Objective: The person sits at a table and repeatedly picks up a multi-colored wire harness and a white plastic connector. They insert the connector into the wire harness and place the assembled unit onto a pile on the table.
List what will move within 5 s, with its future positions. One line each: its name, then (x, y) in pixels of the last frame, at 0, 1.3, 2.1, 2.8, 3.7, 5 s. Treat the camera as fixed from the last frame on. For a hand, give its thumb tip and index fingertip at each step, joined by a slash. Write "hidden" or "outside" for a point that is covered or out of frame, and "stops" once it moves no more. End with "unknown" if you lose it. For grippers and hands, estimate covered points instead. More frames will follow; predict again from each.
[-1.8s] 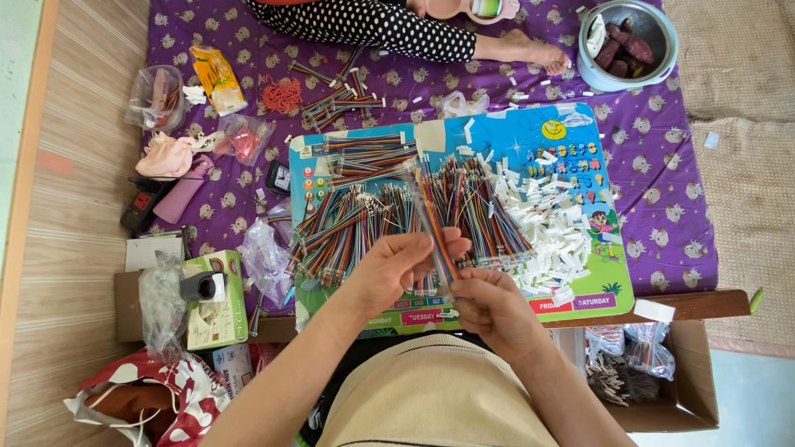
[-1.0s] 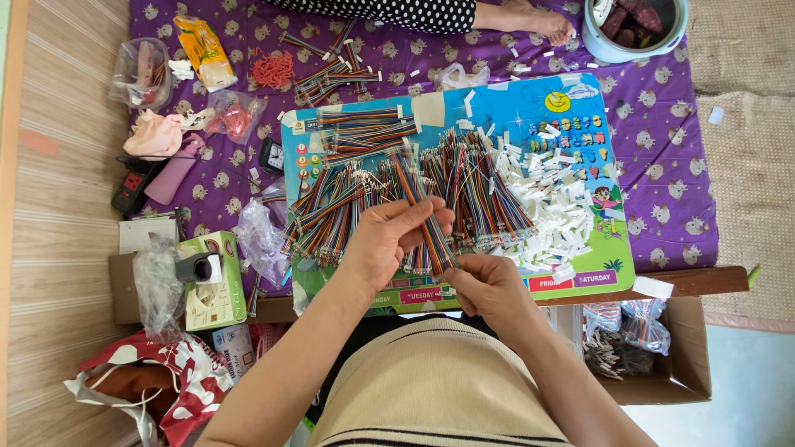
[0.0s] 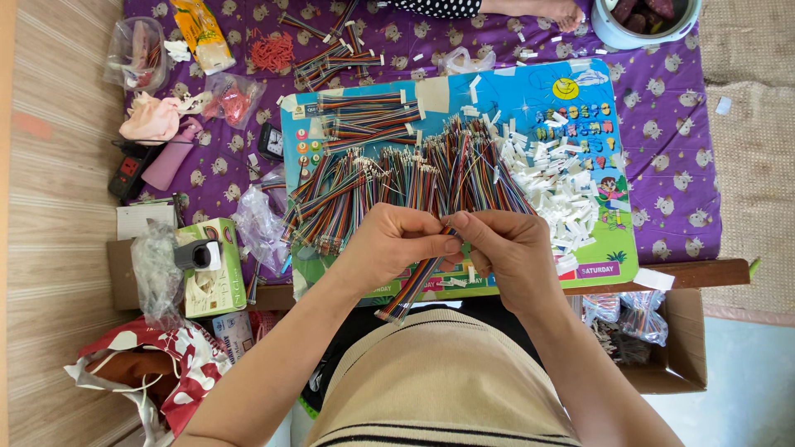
multi-colored wire harness: (420, 273) (407, 280) (392, 284) (399, 294) (379, 287) (378, 283)
white plastic connector: hidden hidden (474, 248) (453, 263) (450, 267) (446, 268)
left hand: (454, 246)/(454, 249) (451, 245)/(453, 253) (436, 262)/(441, 268) (436, 270)/(443, 274) (429, 280)/(427, 289) (432, 280)/(427, 289)
right hand: (462, 218)/(452, 227) (466, 216)/(452, 232) (470, 254)/(453, 223) (455, 263)/(447, 249) (464, 269)/(454, 258) (459, 268)/(449, 258)

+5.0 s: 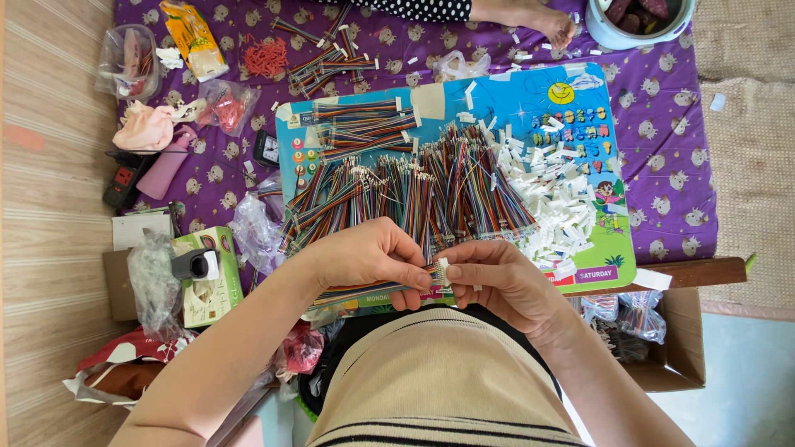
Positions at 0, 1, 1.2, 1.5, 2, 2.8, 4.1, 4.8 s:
multi-colored wire harness: (375, 287) (377, 282) (374, 285) (378, 276) (390, 258) (374, 169) (367, 145) (367, 145)
multi-colored wire harness: hidden hidden hidden hidden hidden hidden (423, 223) (444, 215)
white plastic connector: (442, 269) (443, 262) (436, 268) (436, 260) (444, 240) (428, 166) (415, 147) (415, 147)
left hand: (428, 283)/(423, 291) (428, 274)/(424, 285) (419, 275)/(419, 289) (420, 271)/(416, 281) (434, 250)/(423, 254) (422, 168)/(414, 176) (424, 268)/(409, 267) (449, 244)/(471, 241)
right hand: (455, 269)/(445, 259) (446, 268)/(442, 261) (437, 278)/(434, 269) (437, 270)/(436, 263) (447, 246)/(442, 241) (450, 231)/(450, 234) (431, 263)/(430, 275) (453, 261)/(456, 273)

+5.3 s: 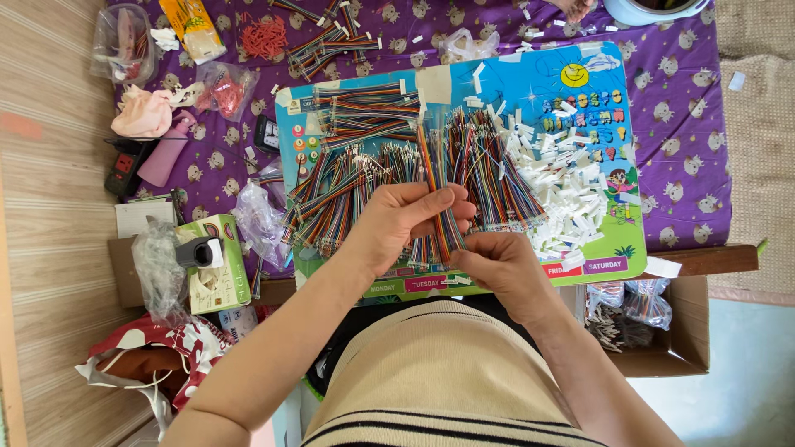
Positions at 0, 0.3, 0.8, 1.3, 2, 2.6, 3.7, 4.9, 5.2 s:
multi-colored wire harness: (437, 194) (427, 216) (417, 272) (417, 268) (410, 268) (407, 271) (397, 271) (386, 271) (385, 272)
white plastic connector: hidden hidden hidden hidden hidden hidden (450, 242) (463, 253) (459, 256)
left hand: (439, 186)/(454, 187) (420, 158)/(435, 158) (458, 237)/(447, 249) (453, 237)/(450, 240) (449, 230)/(448, 237) (447, 232)/(449, 242) (442, 256)/(446, 265) (440, 267)/(436, 278) (441, 266)/(435, 276)
right hand: (455, 256)/(456, 270) (441, 281)/(450, 300) (465, 201)/(454, 221) (478, 201)/(456, 219) (464, 199)/(444, 209) (460, 206)/(443, 211) (464, 245)/(451, 233) (477, 251)/(465, 244) (475, 256)/(465, 247)

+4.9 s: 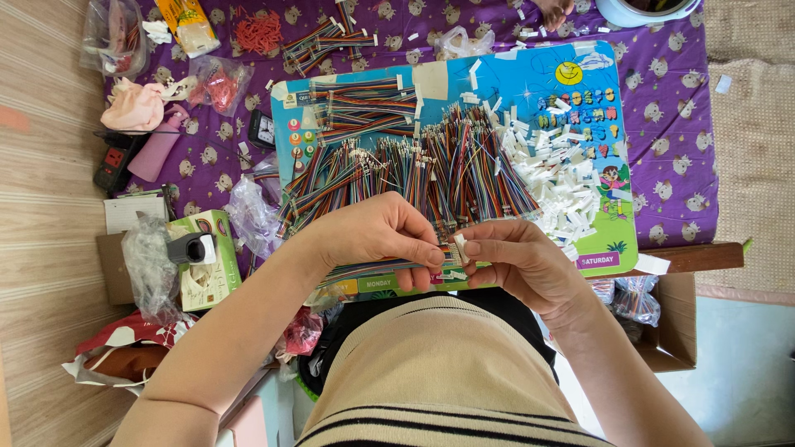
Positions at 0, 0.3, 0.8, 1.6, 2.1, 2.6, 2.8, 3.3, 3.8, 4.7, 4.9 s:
multi-colored wire harness: (385, 264) (385, 266) (385, 265) (383, 266) (383, 265) (384, 268) (382, 270) (383, 260) (384, 253) (398, 234) (384, 180)
white plastic connector: (461, 247) (458, 251) (458, 253) (457, 254) (457, 256) (453, 242) (449, 245) (449, 243) (451, 234) (455, 216) (446, 177)
left hand: (440, 260)/(435, 271) (441, 259)/(434, 270) (442, 259)/(435, 270) (440, 264)/(431, 274) (441, 266)/(433, 277) (444, 255)/(438, 266) (441, 257)/(434, 267) (444, 251)/(434, 262) (439, 246)/(426, 263) (446, 233)/(435, 243) (444, 182)/(443, 185)
right hand: (475, 245)/(463, 238) (473, 250)/(463, 241) (474, 251)/(462, 242) (471, 253)/(461, 246) (473, 255)/(464, 243) (465, 243)/(460, 239) (461, 249)/(456, 244) (454, 254)/(451, 247) (455, 243)/(449, 235) (467, 225)/(456, 215) (485, 206)/(477, 195)

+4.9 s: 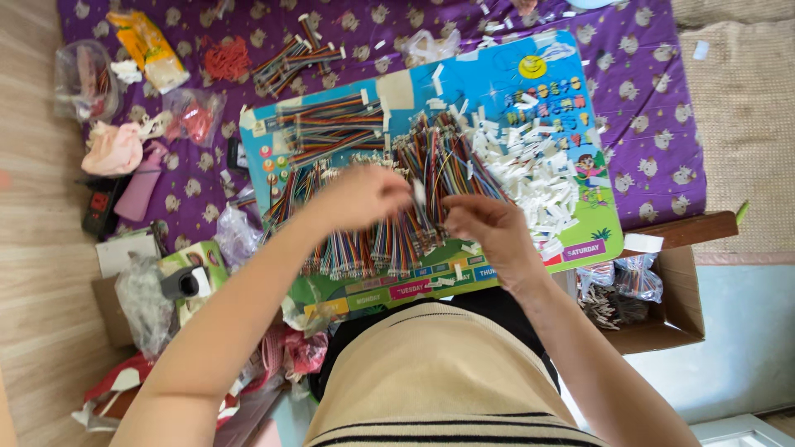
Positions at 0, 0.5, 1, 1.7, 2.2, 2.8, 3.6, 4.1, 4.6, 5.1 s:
multi-colored wire harness: (360, 201) (336, 134) stops
multi-colored wire harness: hidden hidden (402, 207) (411, 136) (442, 176) (438, 186) (459, 163) (430, 161) (419, 200) (429, 256)
white plastic connector: (419, 192) (381, 127) stops
handful of white plastic connectors: (547, 183) (561, 165) (571, 172) (522, 184) (503, 206) (494, 208) (488, 241) hidden hidden hidden
left hand: (411, 200)/(413, 203) (393, 157)/(392, 141) (412, 259)/(415, 244) (382, 164)/(378, 141) (417, 184)/(419, 167) (413, 190)/(412, 173) (445, 236)/(447, 213) (439, 222)/(452, 212) (415, 167)/(430, 165) (455, 213)/(458, 220)
right hand: (457, 218)/(449, 207) (544, 164)/(551, 145) (553, 148)/(549, 153) (519, 142)/(504, 129) (486, 182)/(478, 172) (469, 190)/(459, 167) (465, 202)/(454, 215) (443, 242)/(436, 249) (442, 265)/(442, 276) (470, 182)/(466, 204)

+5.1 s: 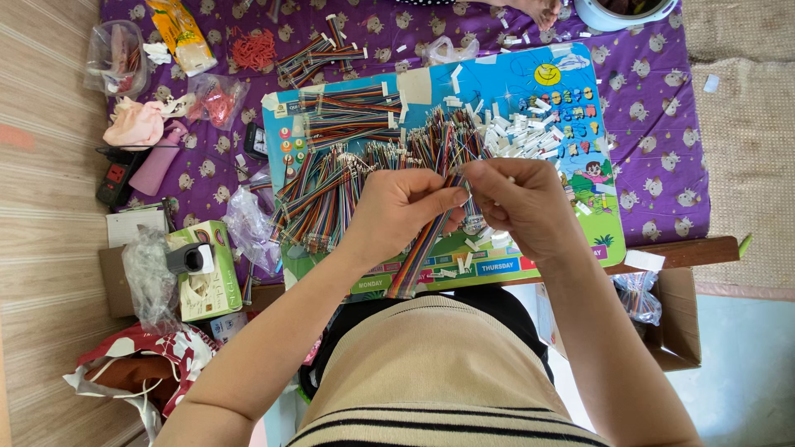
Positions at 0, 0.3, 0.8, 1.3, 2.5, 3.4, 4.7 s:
multi-colored wire harness: (429, 237) (427, 242) (425, 247) (421, 251) (401, 257) (399, 243) (371, 254)
left hand: (457, 195)/(460, 204) (453, 223)/(457, 223) (452, 222)/(459, 218) (449, 225)/(455, 226) (435, 221)/(443, 229) (435, 203)/(443, 214) (421, 250)/(419, 260)
right hand: (474, 167)/(469, 190) (464, 179)/(455, 186) (456, 193)/(453, 193) (469, 169)/(466, 205) (452, 176)/(433, 194) (464, 169)/(432, 193) (459, 240)/(452, 227)

